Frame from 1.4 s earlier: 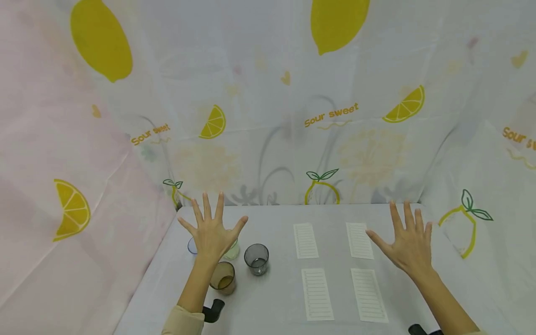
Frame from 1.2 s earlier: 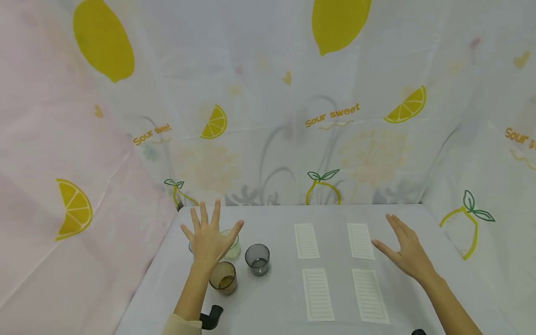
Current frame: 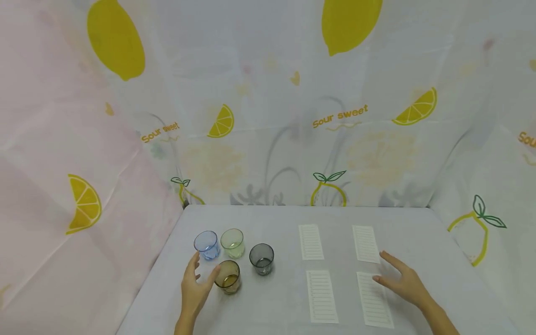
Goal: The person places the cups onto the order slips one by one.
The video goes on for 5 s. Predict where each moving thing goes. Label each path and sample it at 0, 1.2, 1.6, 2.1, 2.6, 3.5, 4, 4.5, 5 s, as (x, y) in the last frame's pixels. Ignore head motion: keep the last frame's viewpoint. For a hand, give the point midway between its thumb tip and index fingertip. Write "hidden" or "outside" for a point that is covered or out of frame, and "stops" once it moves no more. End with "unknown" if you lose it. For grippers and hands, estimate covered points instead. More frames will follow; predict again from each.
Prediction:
left hand: (202, 260) (221, 274) (223, 277) (224, 278) (223, 281) (224, 281) (227, 279) stops
right hand: (374, 267) (371, 291) (371, 293) (371, 294) (371, 293) (371, 294) (368, 293) (375, 295) (374, 296)

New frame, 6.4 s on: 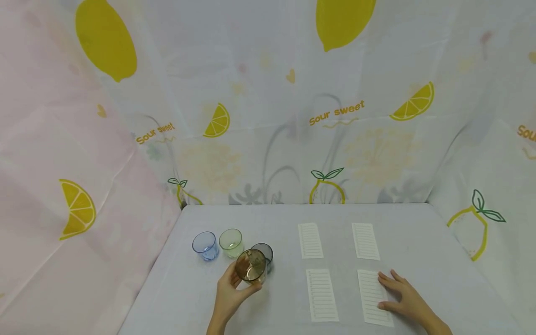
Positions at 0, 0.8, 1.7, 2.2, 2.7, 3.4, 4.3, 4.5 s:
amber glass cup: (250, 266) (278, 258) (323, 262) (341, 265) (357, 270) (373, 281) (378, 284) (379, 283)
left hand: (248, 271) (275, 262) (319, 267) (338, 270) (355, 275) (369, 285) (375, 286) (374, 286)

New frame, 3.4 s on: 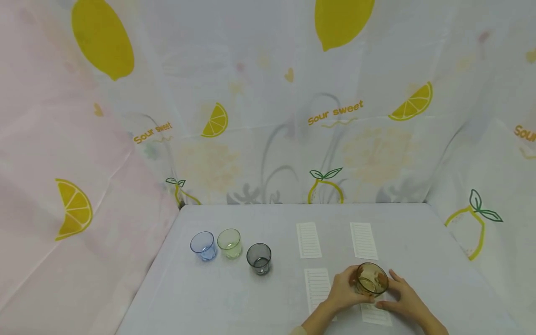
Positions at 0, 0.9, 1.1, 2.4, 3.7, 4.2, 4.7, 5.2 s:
left hand: (367, 285) (373, 286) (372, 286) (364, 288) (243, 277) (238, 270) (243, 267) (246, 266)
right hand: (373, 293) (373, 292) (372, 291) (374, 293) (385, 283) (387, 251) (376, 238) (370, 237)

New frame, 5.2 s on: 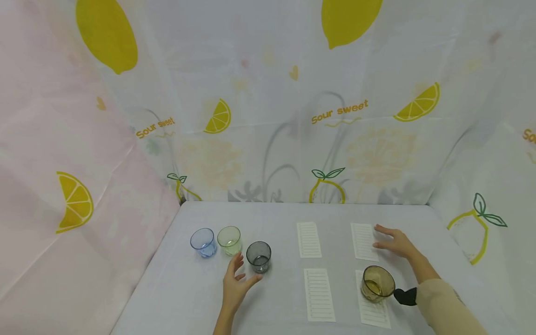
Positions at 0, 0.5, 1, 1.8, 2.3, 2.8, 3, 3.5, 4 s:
left hand: (246, 264) (247, 265) (251, 264) (252, 263) (252, 260) stops
right hand: (371, 238) (368, 246) stops

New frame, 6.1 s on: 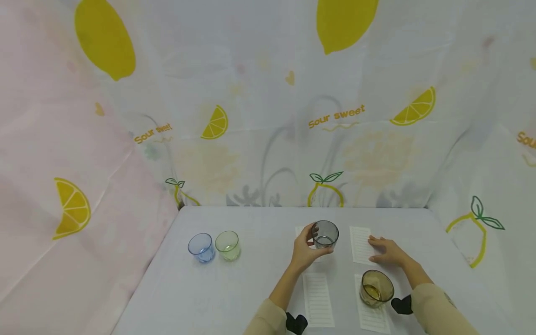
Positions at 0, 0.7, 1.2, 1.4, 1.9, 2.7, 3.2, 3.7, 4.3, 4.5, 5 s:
dark gray glass cup: (325, 236) (349, 238) (355, 236) (356, 237) (359, 239) (364, 238) stops
left hand: (321, 237) (345, 238) (350, 237) (350, 237) (353, 241) (357, 239) (357, 239) (340, 245) (283, 254) (261, 254) (220, 255)
right hand: (367, 252) (366, 252) (366, 252) (367, 252) (366, 251) (367, 251) (366, 250) (366, 251) (369, 250) (373, 247) (381, 235)

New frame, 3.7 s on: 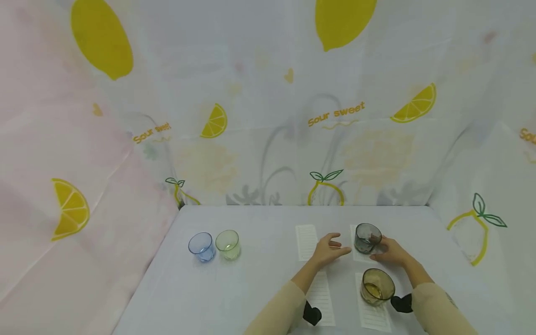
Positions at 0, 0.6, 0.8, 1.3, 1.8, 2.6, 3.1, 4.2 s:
left hand: (341, 243) (283, 253) (261, 254) (220, 254) (215, 246) (219, 244) stops
right hand: (367, 250) (370, 249) (373, 246) (382, 233) (363, 228) (319, 230) (308, 233) (311, 250)

